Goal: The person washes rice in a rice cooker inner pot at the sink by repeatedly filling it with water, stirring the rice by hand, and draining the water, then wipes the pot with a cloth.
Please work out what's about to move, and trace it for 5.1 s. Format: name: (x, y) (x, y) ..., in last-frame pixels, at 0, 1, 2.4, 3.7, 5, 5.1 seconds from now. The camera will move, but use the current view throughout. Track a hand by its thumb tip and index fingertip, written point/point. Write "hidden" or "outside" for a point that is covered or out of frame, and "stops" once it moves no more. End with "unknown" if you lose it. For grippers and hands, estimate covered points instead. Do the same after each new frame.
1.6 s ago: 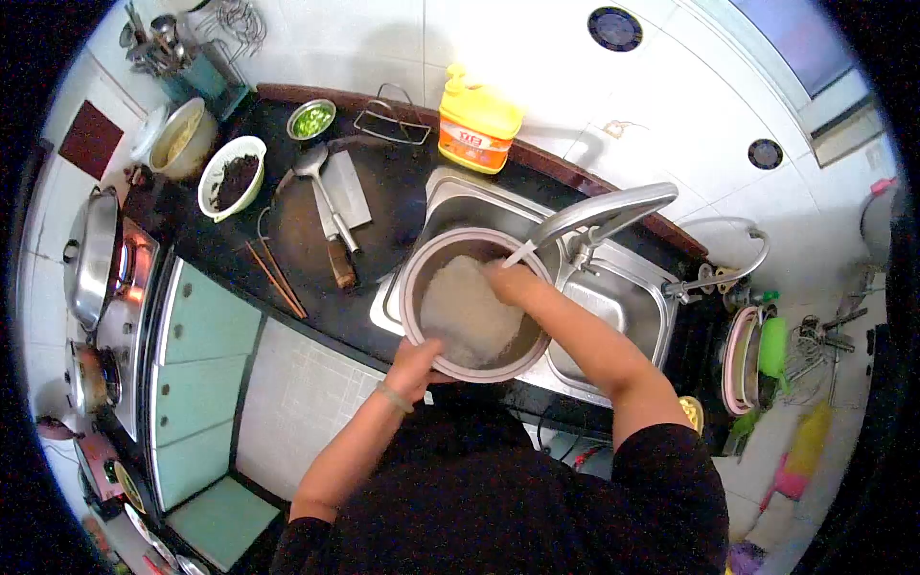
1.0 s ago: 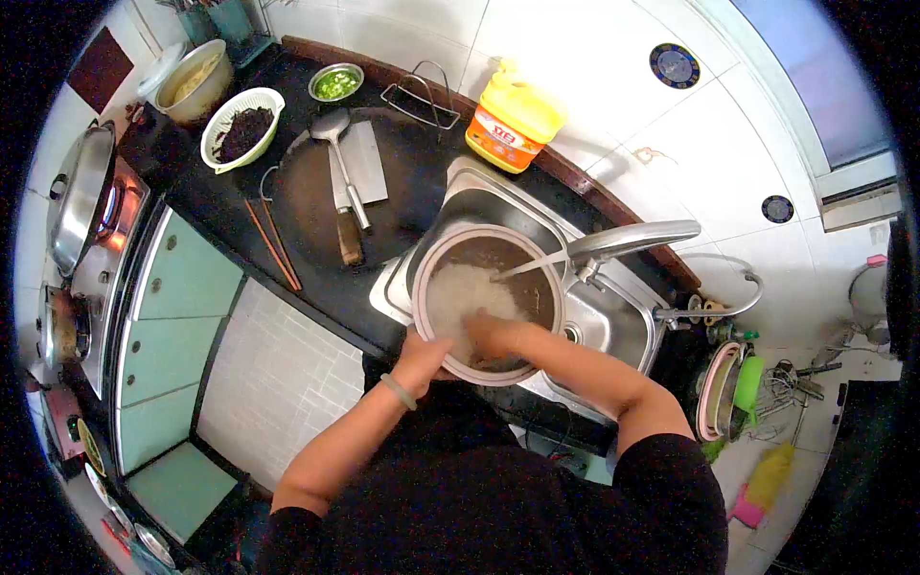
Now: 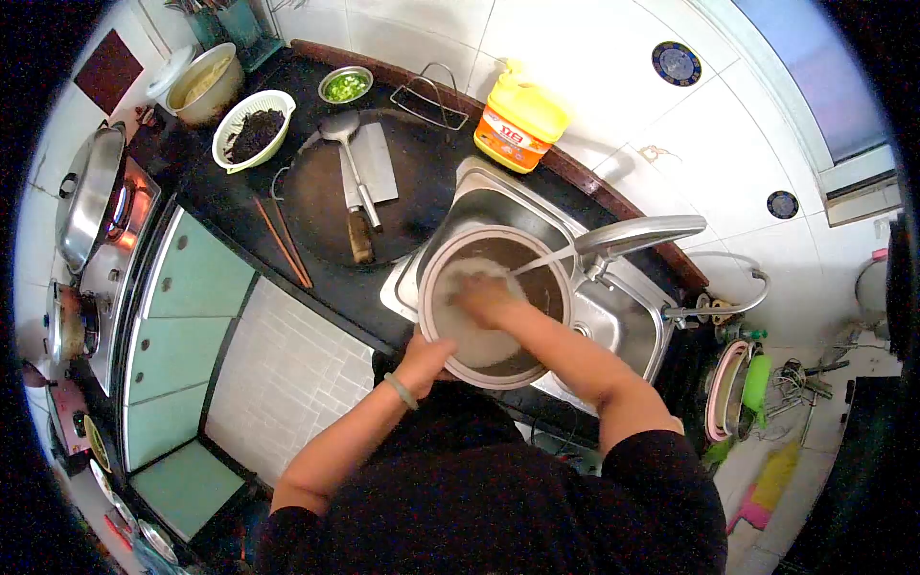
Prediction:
left hand: (453, 349)/(447, 324) (449, 339)/(451, 331) (454, 346)/(451, 324) (458, 345)/(457, 336) (457, 353)/(449, 327) (456, 345)/(458, 341)
right hand: (471, 317)/(452, 302) (475, 356)/(462, 342) (463, 302)/(457, 295) (449, 327)/(444, 314) (452, 341)/(451, 326) (457, 336)/(448, 326)

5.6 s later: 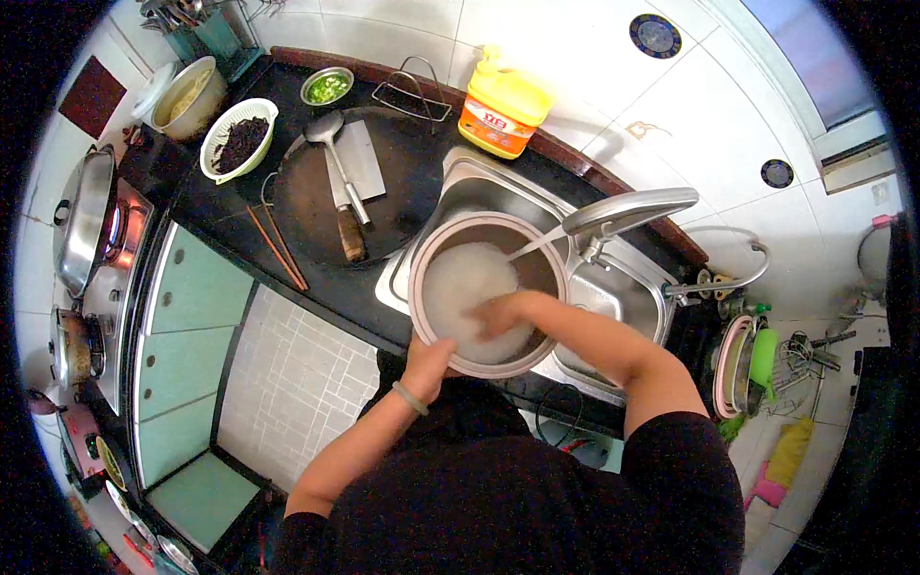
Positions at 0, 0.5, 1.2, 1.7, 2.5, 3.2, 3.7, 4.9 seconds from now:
right hand: (489, 329)/(469, 313) (447, 331)/(453, 319) (477, 349)/(455, 332) (451, 335)/(451, 326) (456, 342)/(440, 329) (468, 286)/(459, 279) (454, 351)/(436, 330) (434, 311)/(435, 303)

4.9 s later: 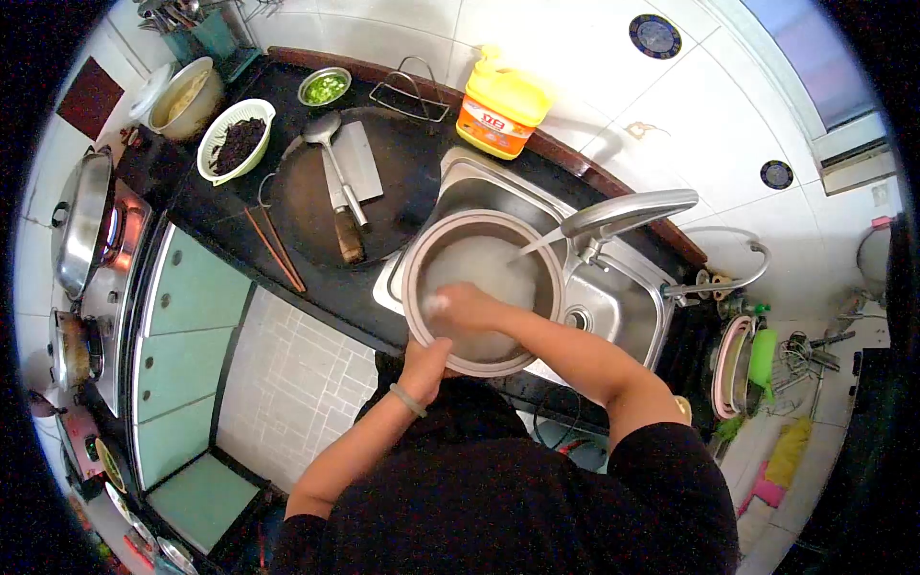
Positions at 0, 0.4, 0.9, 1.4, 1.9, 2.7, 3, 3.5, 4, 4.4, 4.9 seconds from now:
rice cooker inner pot: (483, 292) (486, 287) (486, 286) (485, 287) (489, 290) (488, 292) (490, 295) (484, 305) (448, 309) (427, 317) (428, 316)
left hand: (448, 341)/(447, 327) (455, 336)/(451, 315) (457, 340)/(453, 319) (455, 341)/(452, 321) (454, 339)/(455, 323) (453, 345)/(451, 327) (454, 346)/(452, 334) (378, 299)/(392, 301) (338, 322)/(361, 313) (317, 338)/(343, 324) (318, 341)/(345, 326)
right hand: (432, 313)/(433, 306) (468, 310)/(473, 305) (513, 217)/(501, 239) (529, 203)/(508, 220) (431, 247)/(430, 224) (609, 251)/(596, 263) (559, 300)/(550, 293) (527, 358)/(521, 338) (499, 361)/(480, 341) (481, 366)/(459, 351) (482, 364)/(460, 350)

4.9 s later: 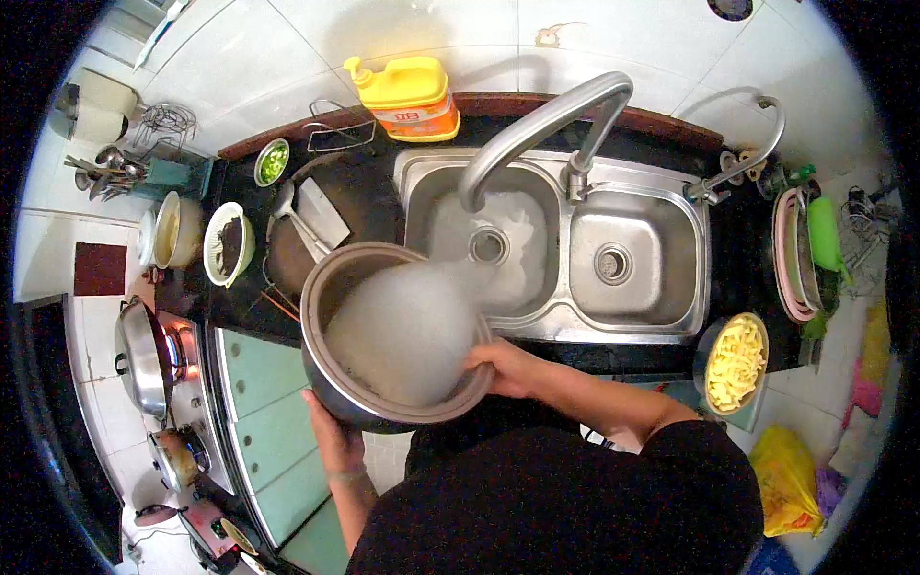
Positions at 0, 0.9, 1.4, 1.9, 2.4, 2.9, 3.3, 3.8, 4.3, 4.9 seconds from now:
rice cooker inner pot: (395, 336) (399, 330) (398, 332) (398, 328) (398, 327) (404, 326) (424, 315) (454, 314) (463, 287) (463, 280)
chrome faucet handle: (586, 188) (586, 188) (586, 188) (586, 188) (586, 188) (586, 188) (586, 188) (586, 188) (578, 198) (572, 205)
left hand: (303, 393)/(330, 371) (298, 384)/(323, 363) (293, 385)/(316, 365) (289, 379)/(324, 369) (292, 373)/(326, 371) (297, 369)/(329, 361) (323, 359)/(351, 345) (411, 363)/(415, 345) (429, 345)/(432, 331) (434, 336)/(438, 319)
right hand: (465, 363)/(448, 353) (472, 357)/(452, 355) (471, 363)/(447, 361) (469, 359)/(449, 363) (471, 358)/(443, 364) (476, 358)/(447, 362) (490, 350)/(470, 340) (518, 297)/(516, 275) (584, 209)/(583, 200) (429, 294)/(427, 288)

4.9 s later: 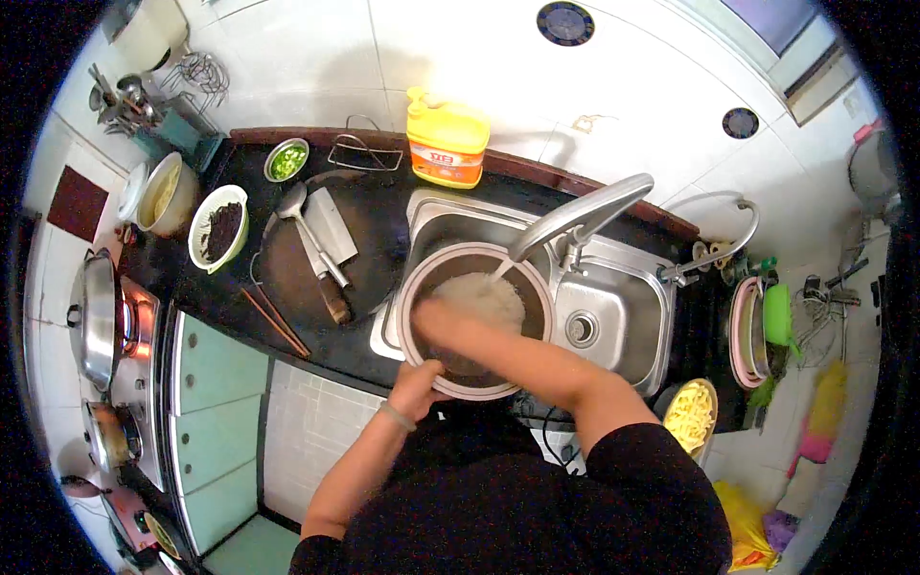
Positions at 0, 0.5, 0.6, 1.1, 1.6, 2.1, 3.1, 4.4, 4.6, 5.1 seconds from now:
right hand: (429, 328)/(426, 323) (473, 366)/(474, 360) (428, 339)/(427, 331) (469, 332)/(452, 320) (474, 369)/(458, 368) (460, 288)/(466, 286) (435, 362)/(429, 337) (435, 336)/(449, 331) (439, 362)/(434, 350) (483, 358)/(459, 334)

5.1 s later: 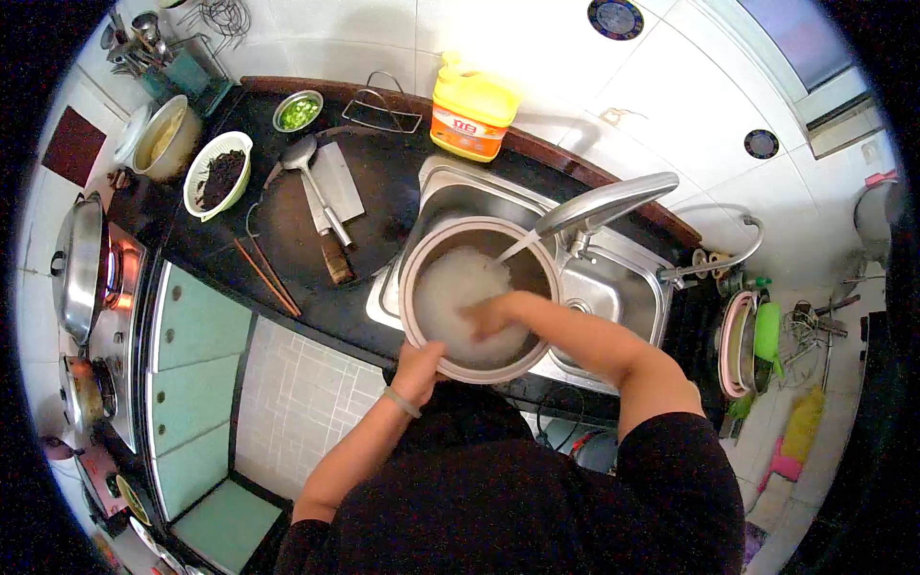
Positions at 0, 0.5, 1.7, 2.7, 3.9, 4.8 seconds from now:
right hand: (483, 334)/(460, 308) (430, 322)/(444, 312) (489, 275)/(489, 270) (468, 284)/(455, 268) (478, 241)/(467, 253) (442, 326)/(437, 315)

